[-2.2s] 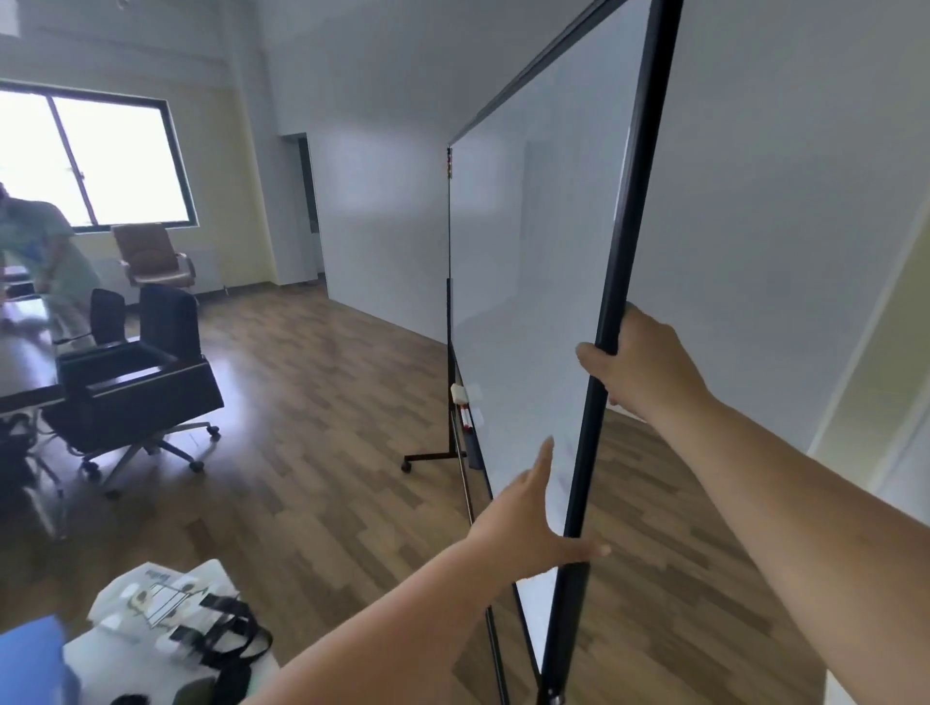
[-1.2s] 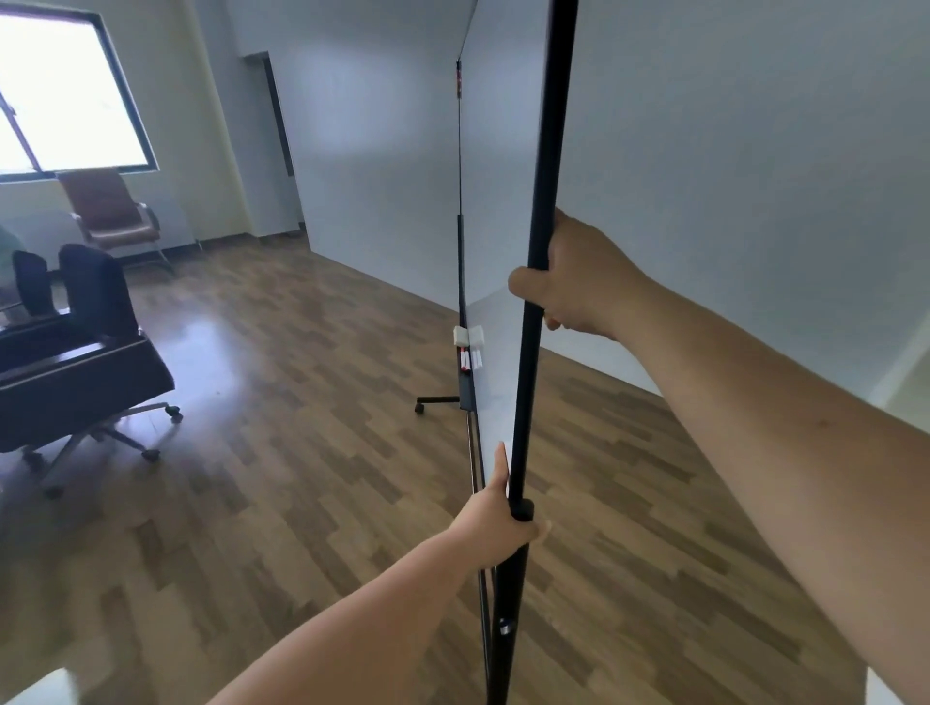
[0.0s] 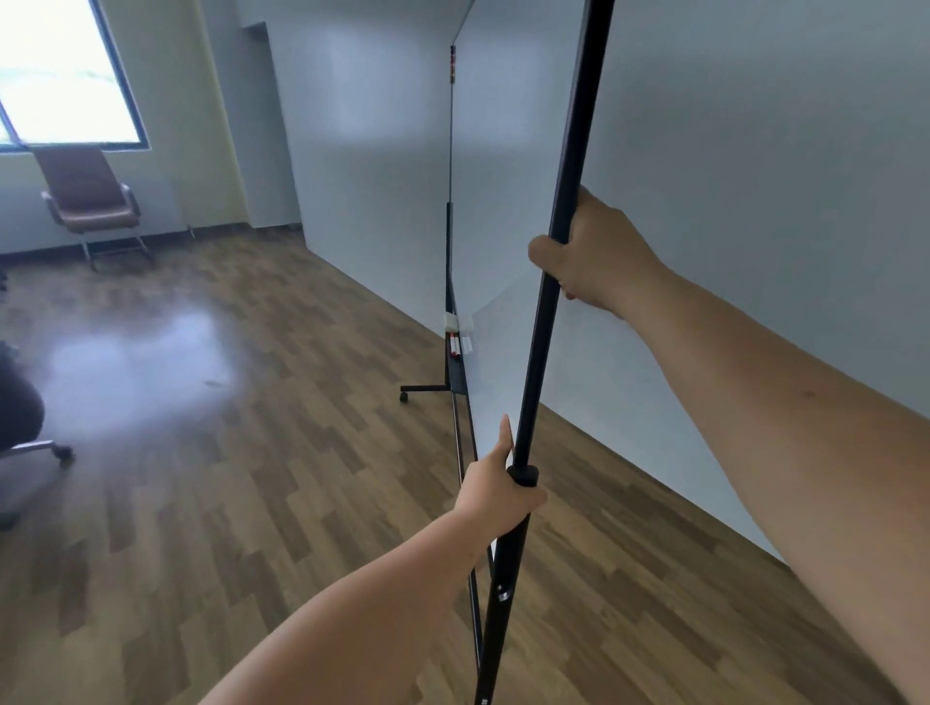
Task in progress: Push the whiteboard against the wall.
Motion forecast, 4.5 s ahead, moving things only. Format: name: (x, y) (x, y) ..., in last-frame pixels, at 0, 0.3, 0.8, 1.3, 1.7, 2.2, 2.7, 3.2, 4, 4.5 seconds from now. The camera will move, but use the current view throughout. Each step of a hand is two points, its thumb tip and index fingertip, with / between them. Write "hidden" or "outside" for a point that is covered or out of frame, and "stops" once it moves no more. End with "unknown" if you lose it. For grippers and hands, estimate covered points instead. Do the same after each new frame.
black-framed rolling whiteboard: (497, 262) (508, 229) (517, 203) (488, 188) (447, 172) (407, 162) (372, 149) (342, 142) (317, 139) (308, 136)
left hand: (538, 494)/(503, 415) (541, 396)/(516, 342) (560, 322)/(534, 288) (532, 277)/(510, 252) (489, 246)/(468, 227) (441, 223)/(423, 206) (402, 205)/(388, 191) (368, 193)/(357, 179) (338, 177)/(327, 166) (327, 173)/(317, 162)
right hand: (530, 242)/(537, 220) (540, 246)/(546, 213) (558, 207)/(557, 196) (528, 184)/(528, 182) (481, 167)/(483, 175) (428, 154)/(430, 163) (390, 146)/(391, 151) (355, 140)/(356, 146) (324, 134)/(326, 140) (315, 131)/(317, 137)

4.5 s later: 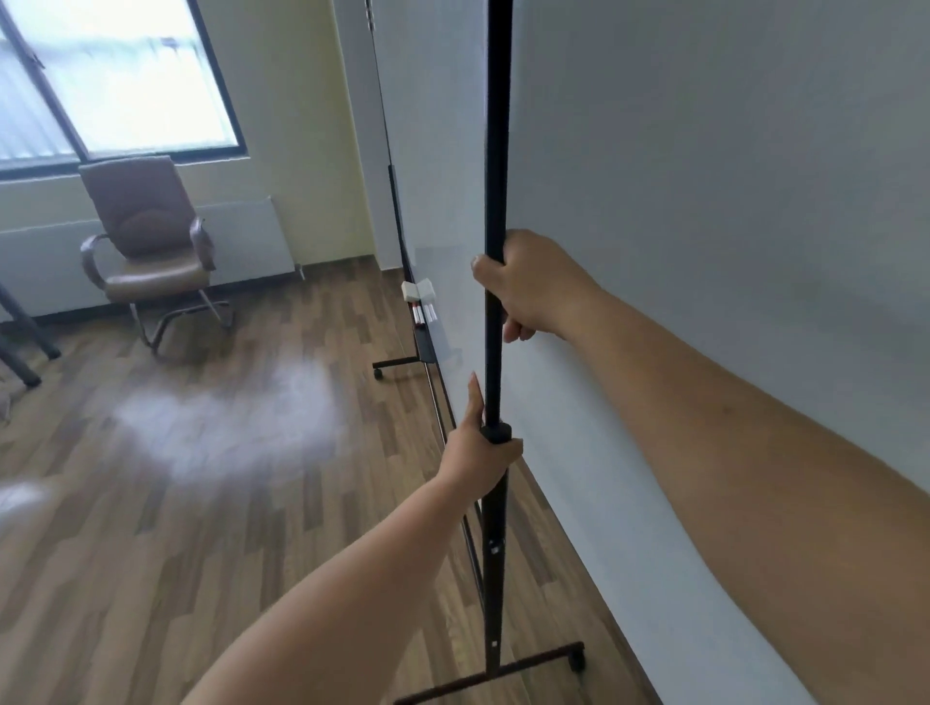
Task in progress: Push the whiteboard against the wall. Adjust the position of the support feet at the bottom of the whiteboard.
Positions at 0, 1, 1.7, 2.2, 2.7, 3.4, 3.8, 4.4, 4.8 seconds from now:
black-framed rolling whiteboard: (448, 225) (453, 214) (462, 244) (513, 525) stops
left hand: (516, 446)/(473, 373) (530, 324)/(497, 277) (518, 343)/(484, 300) (393, 439)/(395, 452) (387, 552)/(380, 567) (412, 602)/(408, 612) (477, 582)/(479, 582) (511, 582)/(515, 576) (501, 572)/(505, 566)
right hand: (483, 253)/(492, 280) (510, 181)/(509, 199) (520, 190)/(534, 192) (408, 407)/(413, 410) (415, 580)/(417, 589) (424, 623)/(432, 635) (500, 585)/(507, 584) (555, 574)/(566, 565) (543, 576)/(555, 560)

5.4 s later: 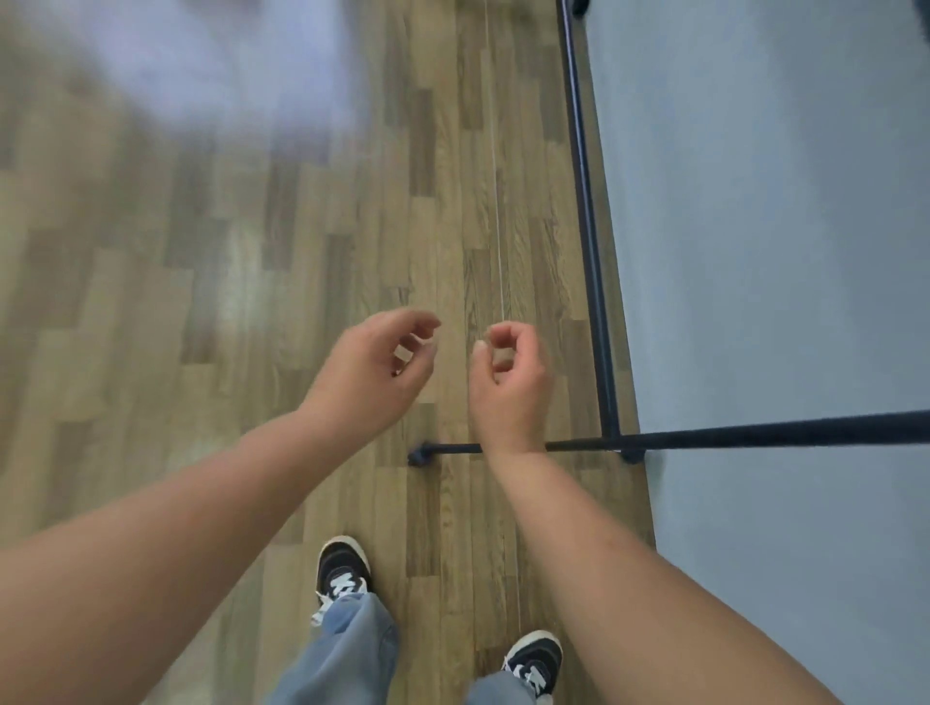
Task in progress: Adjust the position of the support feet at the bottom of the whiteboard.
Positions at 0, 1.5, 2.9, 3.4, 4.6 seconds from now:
left hand: (429, 347)/(440, 331) outside outside outside outside
right hand: (481, 345)/(484, 340) outside outside outside (562, 8)/(572, 16)

